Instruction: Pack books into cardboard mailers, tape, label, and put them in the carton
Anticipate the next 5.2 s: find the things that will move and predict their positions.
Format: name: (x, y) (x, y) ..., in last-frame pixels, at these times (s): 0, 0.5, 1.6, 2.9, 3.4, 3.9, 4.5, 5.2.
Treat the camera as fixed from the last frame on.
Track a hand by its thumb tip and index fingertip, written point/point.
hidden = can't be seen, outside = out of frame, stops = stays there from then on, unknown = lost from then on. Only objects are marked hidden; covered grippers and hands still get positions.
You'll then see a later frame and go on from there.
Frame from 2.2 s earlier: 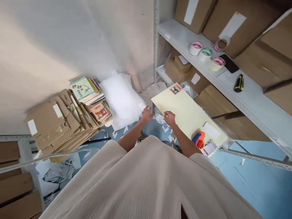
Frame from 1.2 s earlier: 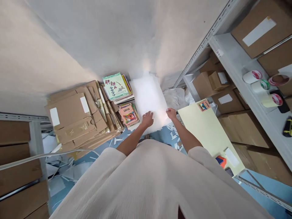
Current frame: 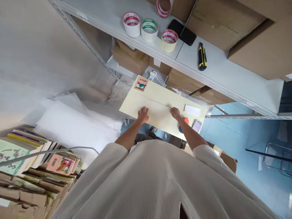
white translucent foam sheet: (153, 109) (151, 106) (148, 108) (150, 109) (146, 105) (146, 106) (144, 104) (144, 102)
small orange book: (141, 84) (141, 84) (141, 84) (156, 109) (154, 109) (155, 108) (154, 105) (147, 104)
left hand: (149, 117)/(149, 108) (144, 107)/(145, 103) (137, 88)/(138, 86) (149, 112)/(150, 112) (147, 113)/(150, 111) (151, 114)/(156, 111) (155, 111)/(153, 109) (140, 106)/(140, 103)
right hand: (170, 110)/(169, 111) (166, 112)/(165, 109) (156, 122)/(157, 117) (164, 119)/(165, 119) (156, 114)/(157, 111) (155, 114)/(154, 112) (157, 105)/(155, 110) (150, 110)/(152, 110)

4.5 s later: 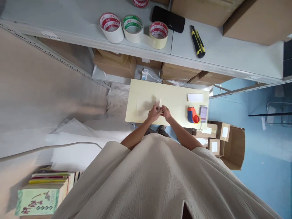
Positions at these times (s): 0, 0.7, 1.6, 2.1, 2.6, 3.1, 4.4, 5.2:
white translucent foam sheet: (151, 108) (151, 106) (149, 104) (141, 100) (139, 92) (137, 92) (141, 93) (141, 93)
small orange book: (159, 106) (152, 106) (150, 104) (141, 99) (139, 92) (137, 92) (141, 93) (141, 93)
left hand: (161, 110)/(159, 109) (144, 109)/(143, 106) (146, 105)/(147, 105) unknown
right hand: (162, 104)/(160, 109) (156, 110)/(157, 110) (153, 106)/(154, 107) (143, 104)/(145, 103) (141, 98)/(142, 96) (146, 104)/(147, 103) (131, 164)/(131, 160) outside

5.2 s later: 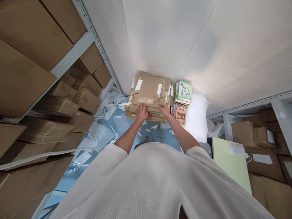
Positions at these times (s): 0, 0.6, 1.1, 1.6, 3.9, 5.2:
brown cardboard mailer: (148, 90) (146, 91) (147, 87) (185, 106) (260, 183) (251, 180)
left hand: (146, 112)/(146, 105) (146, 113)/(146, 105) (146, 105)/(146, 100) (174, 106)/(176, 101) (247, 171)/(251, 172) (249, 179)/(256, 182)
right hand: (158, 106)/(158, 105) (155, 103)/(157, 103) (159, 100)/(163, 98) (201, 119)/(203, 119) (277, 204)/(261, 196) (260, 202)/(257, 201)

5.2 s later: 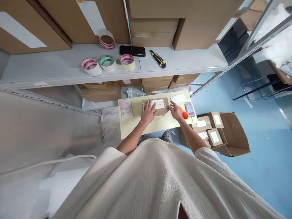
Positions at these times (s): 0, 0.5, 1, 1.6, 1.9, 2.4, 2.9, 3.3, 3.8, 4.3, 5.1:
blue and orange tape dispenser: (183, 114) (181, 113) (182, 104) (164, 98) (165, 97) (163, 98) (155, 99) (155, 100) (155, 100) (155, 99) (162, 100)
left hand: (157, 112)/(156, 103) (157, 111)/(156, 103) (157, 111)/(157, 103) (158, 110)/(157, 101) (151, 99)/(150, 94) (153, 100)/(148, 95) (140, 106)/(135, 103) (143, 104)/(139, 102) (147, 106)/(144, 104) (146, 107)/(145, 101) (151, 110)/(150, 99)
right hand: (170, 106)/(170, 102) (179, 116)/(180, 117) (184, 103)/(184, 105) (165, 105)/(169, 96) (165, 105)/(168, 97) (165, 105)/(166, 97) (161, 105)/(160, 98) (160, 105)/(160, 97) (159, 105)/(161, 98) (159, 105)/(160, 98) (166, 106)/(168, 99)

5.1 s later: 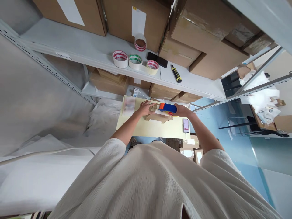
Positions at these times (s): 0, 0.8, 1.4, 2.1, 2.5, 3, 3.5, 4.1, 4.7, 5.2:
brown cardboard mailer: (159, 113) (164, 115) (166, 116) (163, 118) (161, 119) (160, 119) (161, 120) (161, 119) (164, 105) (159, 113)
blue and orange tape dispenser: (168, 108) (179, 113) (177, 112) (176, 115) (171, 116) (169, 116) (175, 116) (170, 123) (174, 124) (174, 124)
left hand: (155, 114)/(156, 104) (155, 116)/(156, 105) (165, 120)/(169, 106) (159, 122)/(165, 109) (157, 124)/(163, 111) (158, 124)/(163, 110) (162, 124)/(164, 111) (161, 114)/(161, 106) (156, 108)/(153, 100) (149, 115)/(147, 112)
right hand: (170, 115)/(173, 109) (186, 120)/(187, 115) (186, 119)/(186, 114) (187, 120)/(185, 116) (182, 119)/(179, 115) (177, 120)/(175, 114) (179, 118)/(182, 118) (172, 116)/(173, 114) (171, 111)/(173, 105) (167, 118)/(168, 117)

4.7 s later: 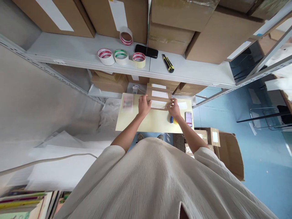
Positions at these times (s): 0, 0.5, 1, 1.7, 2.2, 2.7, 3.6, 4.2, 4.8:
white translucent foam sheet: (128, 102) (128, 102) (128, 102) (128, 102) (128, 101) (129, 100) (156, 99) (160, 106) (153, 107)
small orange book: (128, 102) (128, 102) (128, 102) (128, 102) (128, 101) (129, 100) (156, 99) (160, 106) (153, 107)
brown cardboard mailer: (159, 99) (157, 108) (155, 104) (153, 105) (153, 106) (153, 106) (155, 108) (154, 109) (153, 106)
left hand: (151, 103)/(148, 95) (147, 110)/(145, 107) (143, 100)/(143, 101) (138, 102)/(138, 99) (126, 107)/(124, 104) (127, 106)/(125, 104) (148, 101)/(149, 98) (153, 108)/(154, 105) (148, 112)/(146, 106)
right hand: (167, 105)/(170, 98) (165, 113)/(167, 111) (168, 104)/(167, 103) (163, 105)/(162, 101) (163, 108)/(163, 106) (164, 107)/(164, 105) (163, 109)/(164, 105) (163, 110)/(164, 106) (161, 110)/(163, 104)

